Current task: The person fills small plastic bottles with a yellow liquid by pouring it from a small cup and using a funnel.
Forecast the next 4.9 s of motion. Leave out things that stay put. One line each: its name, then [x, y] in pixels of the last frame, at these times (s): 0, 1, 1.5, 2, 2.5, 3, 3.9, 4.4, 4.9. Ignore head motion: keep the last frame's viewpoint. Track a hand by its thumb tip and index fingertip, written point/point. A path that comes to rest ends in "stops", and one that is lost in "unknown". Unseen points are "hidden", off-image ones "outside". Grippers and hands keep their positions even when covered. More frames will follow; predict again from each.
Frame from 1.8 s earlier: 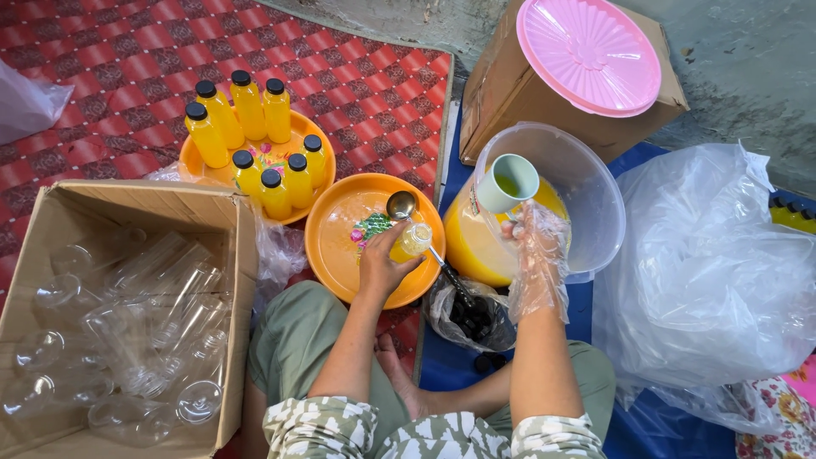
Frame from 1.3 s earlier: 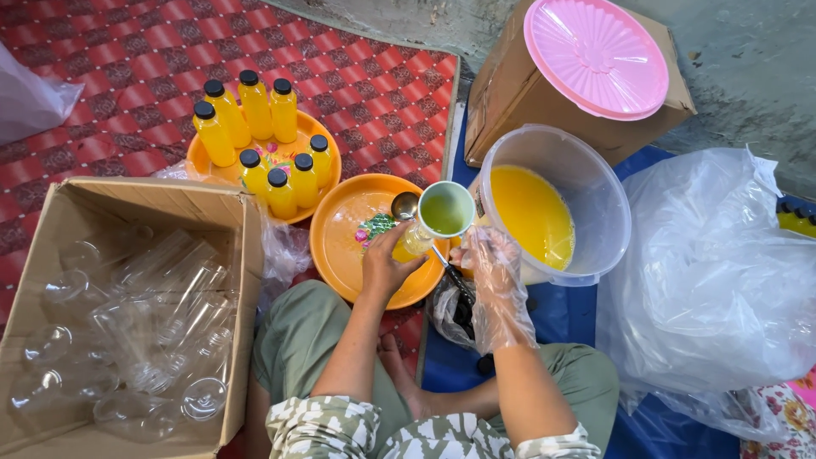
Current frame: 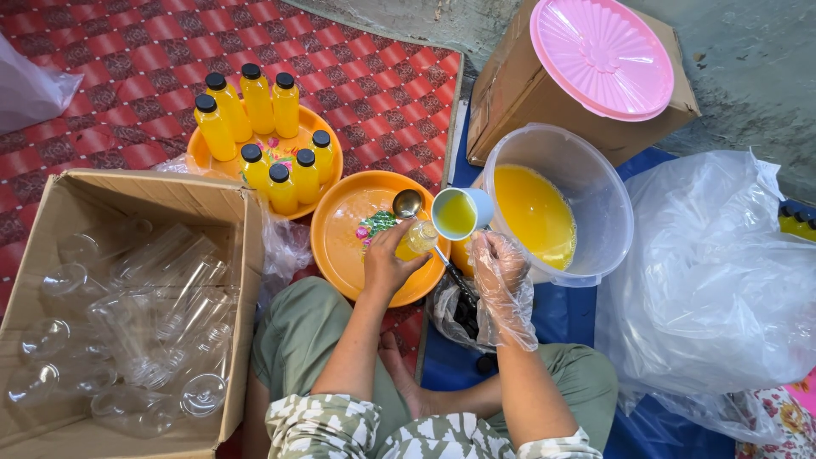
light blue plastic cup: [462, 213] [460, 214] [460, 212] [460, 212] [461, 211] [466, 207] [473, 201] [461, 206] [525, 180]
right hand: [476, 237]/[476, 242] [468, 240]/[470, 249] [466, 237]/[469, 246] [468, 235]/[469, 246] [470, 238]/[470, 248] [473, 234]/[474, 247] [474, 234]/[479, 244] [461, 240]/[468, 259] [517, 213]/[516, 228]

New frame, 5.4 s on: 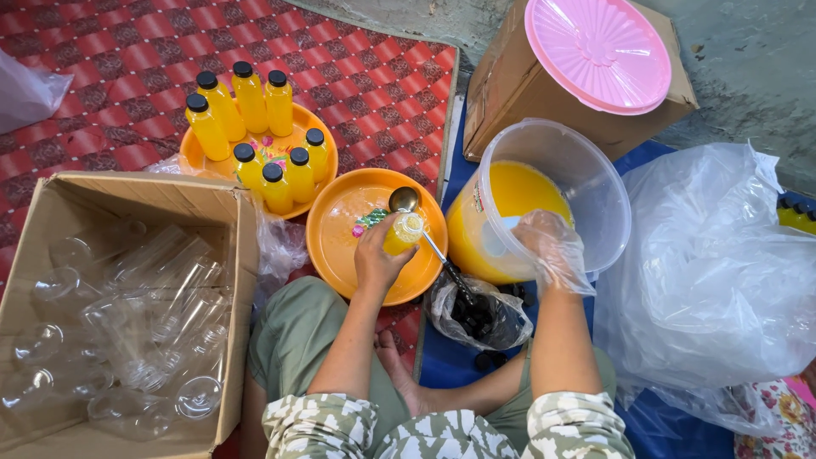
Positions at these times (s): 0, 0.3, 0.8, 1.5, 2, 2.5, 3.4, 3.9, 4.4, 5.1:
light blue plastic cup: [514, 231] [512, 232] [516, 198] [520, 193] [524, 191] [516, 188] [517, 188] [517, 187] [491, 187] [446, 203]
right hand: [512, 229]/[514, 231] [515, 224]/[519, 224] [529, 205]/[530, 216] [532, 207]/[530, 214] [532, 203]/[530, 211] [529, 205]/[529, 212] [528, 214]/[535, 207] [528, 211]/[528, 212] [511, 210]/[501, 214] [465, 220]/[467, 230]

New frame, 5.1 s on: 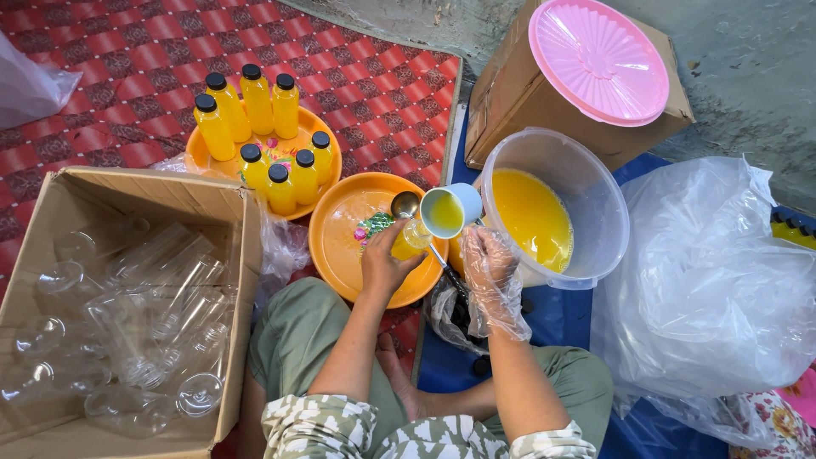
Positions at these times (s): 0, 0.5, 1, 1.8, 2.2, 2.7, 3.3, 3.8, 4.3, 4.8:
light blue plastic cup: [450, 209] [450, 211] [450, 211] [450, 212] [451, 211] [453, 208] [461, 199] [461, 196] [446, 203] [454, 245]
right hand: [468, 227]/[470, 236] [459, 229]/[463, 241] [458, 231]/[463, 247] [458, 233]/[462, 247] [459, 234]/[464, 246] [459, 233]/[464, 244] [466, 231]/[470, 241] [465, 231]/[477, 238] [447, 238]/[458, 239] [466, 267]/[462, 270]

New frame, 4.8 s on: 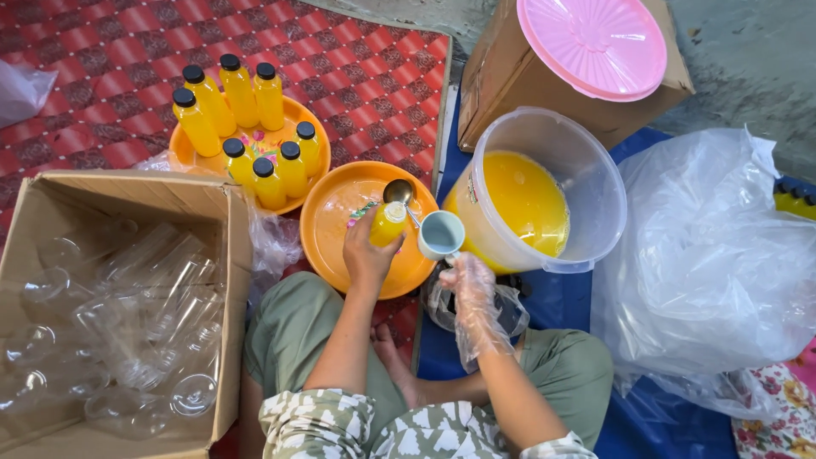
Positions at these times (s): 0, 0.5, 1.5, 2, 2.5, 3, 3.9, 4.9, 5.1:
small clear plastic bottle: [388, 223] [392, 230] [393, 234] [392, 235] [393, 234] [394, 235] [400, 236] stops
light blue plastic cup: [441, 235] [420, 250] [410, 263] stops
black bottle cap: hidden hidden hidden hidden hidden [534, 303] [477, 275] [411, 230] [410, 227]
left hand: [404, 235]/[378, 207] [410, 242]/[385, 210] [408, 244]/[383, 212] [408, 244]/[383, 212] [408, 243]/[384, 211] [409, 245]/[384, 212] [416, 251]/[393, 216] stops
right hand: [457, 255]/[452, 258] [423, 275]/[423, 267] [539, 303]/[538, 297] [502, 300]/[500, 281] [483, 282]/[490, 281] [532, 311]/[521, 298] [460, 275]/[463, 270] [409, 239]/[400, 221] [404, 254]/[397, 206]

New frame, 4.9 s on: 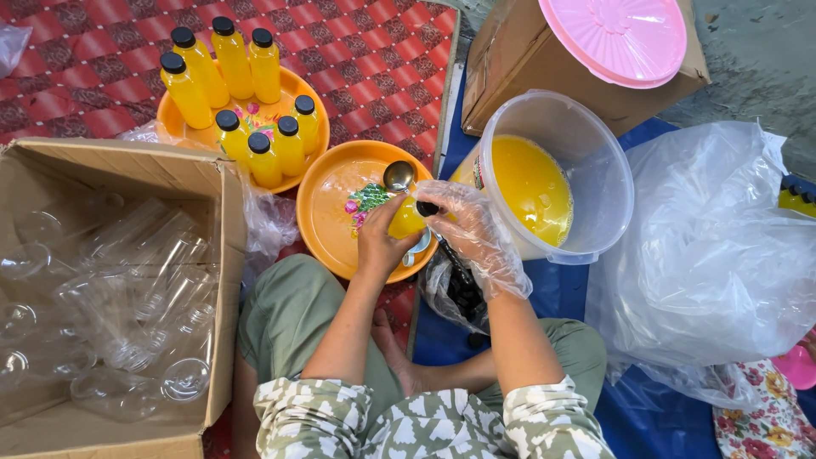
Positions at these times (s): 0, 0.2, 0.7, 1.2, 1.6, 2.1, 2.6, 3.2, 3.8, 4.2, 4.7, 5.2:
small clear plastic bottle: [409, 218] [410, 217] [411, 219] [413, 223] [402, 218] [413, 228] [429, 240] [429, 247] [423, 239] [425, 257] [432, 243] [423, 239]
black bottle cap: [427, 207] [426, 204] [429, 207] [431, 209] [423, 207] [437, 219] [447, 226] [444, 234] [442, 230] [441, 239] [450, 230] [440, 229]
left hand: [422, 232]/[406, 195] [422, 230]/[408, 194] [422, 234]/[410, 195] [434, 244]/[415, 191] [414, 234]/[398, 199] [422, 244]/[415, 207] [444, 267]/[437, 221] [444, 278]/[442, 238] [435, 259]/[423, 220] [429, 290]/[437, 250] [443, 266]/[429, 222] [435, 247]/[414, 217]
right hand: [424, 216]/[416, 197] [417, 231]/[413, 182] [426, 222]/[417, 190] [428, 219]/[421, 191] [411, 210]/[423, 200] [421, 218]/[440, 207] [431, 235]/[434, 220] [432, 248]/[433, 226] [421, 246]/[425, 211] [436, 256]/[431, 234] [431, 240]/[435, 218] [423, 234]/[428, 215]

